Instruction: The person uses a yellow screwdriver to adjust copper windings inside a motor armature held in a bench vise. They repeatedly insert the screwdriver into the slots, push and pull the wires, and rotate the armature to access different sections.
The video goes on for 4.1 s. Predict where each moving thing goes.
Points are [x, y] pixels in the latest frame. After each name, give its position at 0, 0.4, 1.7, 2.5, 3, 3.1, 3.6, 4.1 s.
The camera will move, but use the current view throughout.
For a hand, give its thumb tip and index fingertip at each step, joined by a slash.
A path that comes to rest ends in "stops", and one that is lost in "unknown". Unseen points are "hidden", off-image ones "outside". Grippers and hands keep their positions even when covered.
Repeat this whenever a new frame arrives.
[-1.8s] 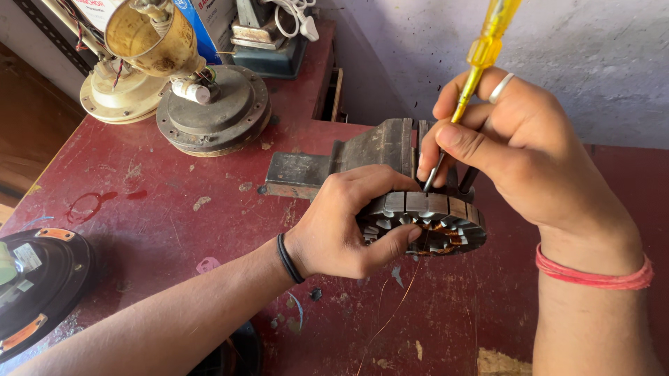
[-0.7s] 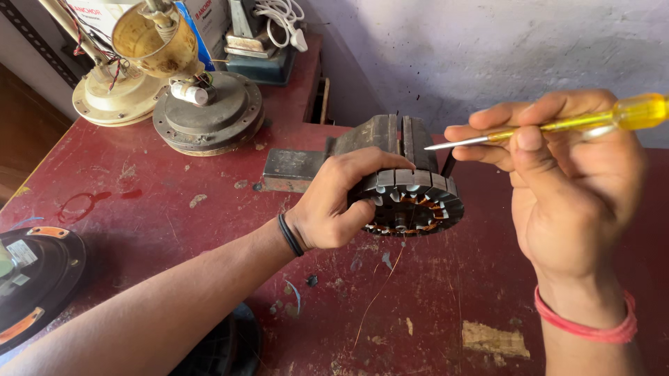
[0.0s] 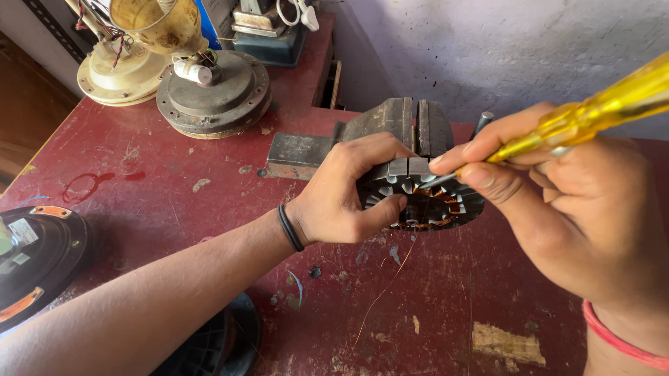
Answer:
yellow screwdriver: [544, 136] [517, 197] [573, 245] [560, 267] [593, 282] [593, 281] [590, 289] [571, 282]
left hand: [394, 206]/[412, 168] [397, 204]/[407, 171] [418, 195]/[414, 135] [414, 200]/[416, 135] [392, 193]/[396, 157] [380, 191]/[390, 161] [377, 187]/[381, 163] [389, 191]/[382, 164]
right hand: [472, 168]/[471, 152] [461, 191]/[452, 182] [484, 234]/[477, 210] [468, 221]/[469, 201] [483, 227]/[482, 211] [482, 227]/[482, 212] [482, 228]/[482, 215] [474, 224]/[475, 210]

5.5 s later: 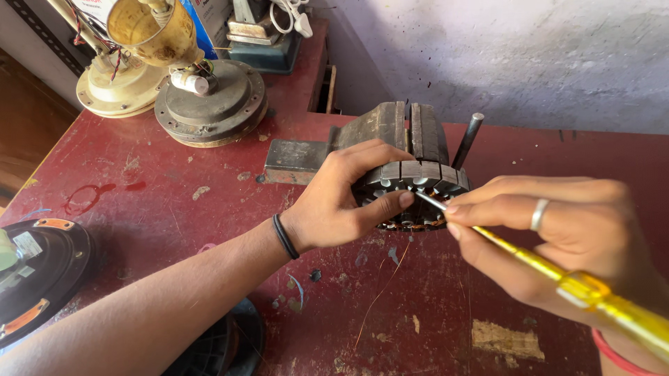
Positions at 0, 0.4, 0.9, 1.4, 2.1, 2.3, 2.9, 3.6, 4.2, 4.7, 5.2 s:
yellow screwdriver: [559, 277] [578, 260] [588, 264] [536, 283] [512, 291] [513, 287] [561, 284] [569, 277] [655, 185] [537, 180] [521, 257]
round motor armature with copper windings: [412, 195] [415, 195] [417, 191] [417, 193] [420, 193] [417, 194] [416, 196] [416, 196] [424, 195] stops
left hand: [406, 200]/[414, 168] [409, 199]/[409, 174] [410, 193]/[421, 142] [413, 196]/[419, 141] [395, 194]/[416, 139] [387, 194]/[412, 137] [388, 196]/[411, 136] [403, 199]/[413, 143] [405, 197]/[416, 147] [403, 196]/[418, 150] [398, 198]/[434, 163]
right hand: [458, 227]/[457, 216] [466, 220]/[465, 211] [479, 213]/[476, 205] [459, 226]/[463, 212] [450, 235]/[459, 217] [449, 236]/[456, 213] [460, 229]/[461, 215] [465, 232]/[464, 220] [557, 141]/[550, 180] [517, 185]/[527, 182] [510, 251]/[530, 237]

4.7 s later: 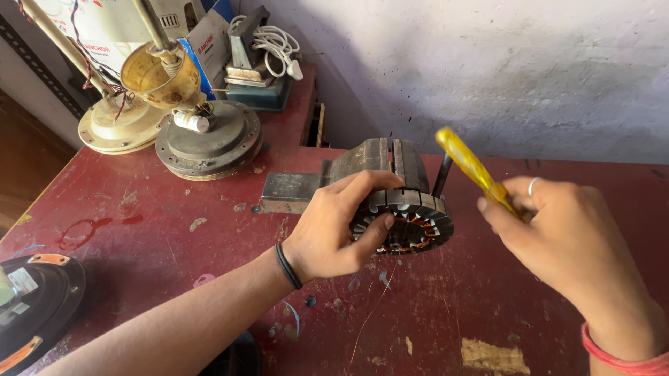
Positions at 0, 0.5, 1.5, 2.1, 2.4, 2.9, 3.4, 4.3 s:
yellow screwdriver: [504, 203] [499, 273] stops
thin copper wire strand: [373, 308] [373, 308] hidden [417, 319] [410, 316] [436, 269] [432, 292] hidden
left hand: [384, 219]/[395, 179] [379, 221]/[407, 190] [389, 259]/[408, 235] [386, 227]/[380, 216] [382, 227]/[398, 194] [373, 232]/[396, 194] [377, 232]/[395, 199] [395, 232]/[403, 186]
right hand: [485, 207]/[495, 204] [488, 268]/[506, 254] [439, 319]/[425, 303] [434, 224]/[415, 189] [429, 216]/[404, 180] [450, 219]/[445, 200] [433, 263]/[423, 242] outside/[383, 369]

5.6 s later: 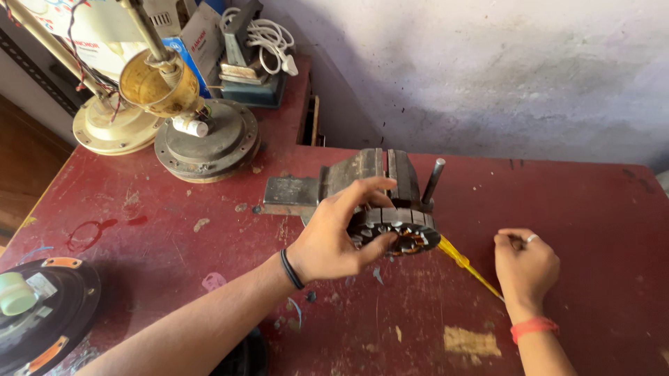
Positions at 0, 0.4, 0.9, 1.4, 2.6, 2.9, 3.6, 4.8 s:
round motor armature with copper windings: [396, 231] [408, 235] [412, 237] [414, 234] [421, 232] [418, 232] [402, 237] [397, 237]
thin copper wire strand: [377, 313] [377, 313] [377, 313] [377, 313] [393, 269] [389, 274] [426, 220] [432, 235]
left hand: [388, 240]/[391, 183] [400, 242]/[401, 191] [400, 239]/[404, 190] [400, 235]/[401, 189] [371, 248]/[409, 210] [375, 260]/[418, 241] [401, 250]/[397, 237] [378, 238]/[393, 209]
right hand: [503, 236]/[504, 235] [509, 237]/[509, 238] [514, 239]/[510, 241] [517, 236]/[515, 238] [408, 249]/[400, 253] [397, 260]/[388, 266] [432, 222]/[425, 218] [437, 236]/[434, 225]

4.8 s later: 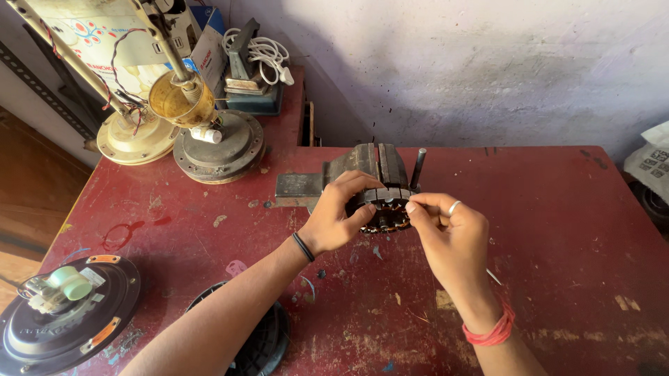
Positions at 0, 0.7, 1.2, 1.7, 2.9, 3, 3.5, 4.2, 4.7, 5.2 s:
thin copper wire strand: [407, 205] [396, 219] [401, 219] [393, 238] [375, 303] [375, 303] [371, 314] [368, 348] [381, 319] [374, 295]
left hand: [370, 211]/[380, 190] [383, 216]/[383, 185] [383, 211]/[381, 182] [384, 212]/[384, 183] [385, 212]/[377, 181] [385, 212]/[376, 182] [390, 210]/[382, 178] [384, 223]/[398, 216] [379, 226]/[384, 222] [379, 222]/[380, 217]
right hand: [412, 207]/[410, 200] [401, 220]/[399, 224] [406, 217]/[405, 226] [397, 238]/[396, 248] [374, 323]/[376, 335] [374, 324]/[376, 335] [368, 330]/[374, 343] [362, 373]/[375, 375] [367, 369]/[367, 364] [380, 244]/[378, 247]

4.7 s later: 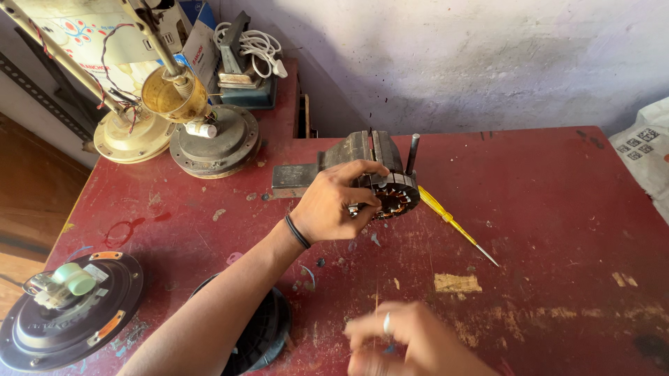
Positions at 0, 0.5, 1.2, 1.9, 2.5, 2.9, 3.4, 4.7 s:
thin copper wire strand: [376, 301] [369, 278] [421, 251] [389, 174] [376, 197] [380, 195] [393, 204] [401, 271]
left hand: [372, 210]/[376, 206] [371, 207]/[371, 201] [369, 199]/[369, 181] [351, 200]/[371, 168] [354, 200]/[371, 175] [359, 196]/[374, 175] [366, 196]/[375, 176] [377, 199]/[379, 166]
right hand: [363, 348]/[364, 344] [373, 227]/[372, 231] [391, 174]/[391, 170] [389, 177]/[390, 166] [381, 198]/[381, 187] [386, 194]/[387, 187] [397, 203]/[398, 196] [420, 221]/[414, 224]

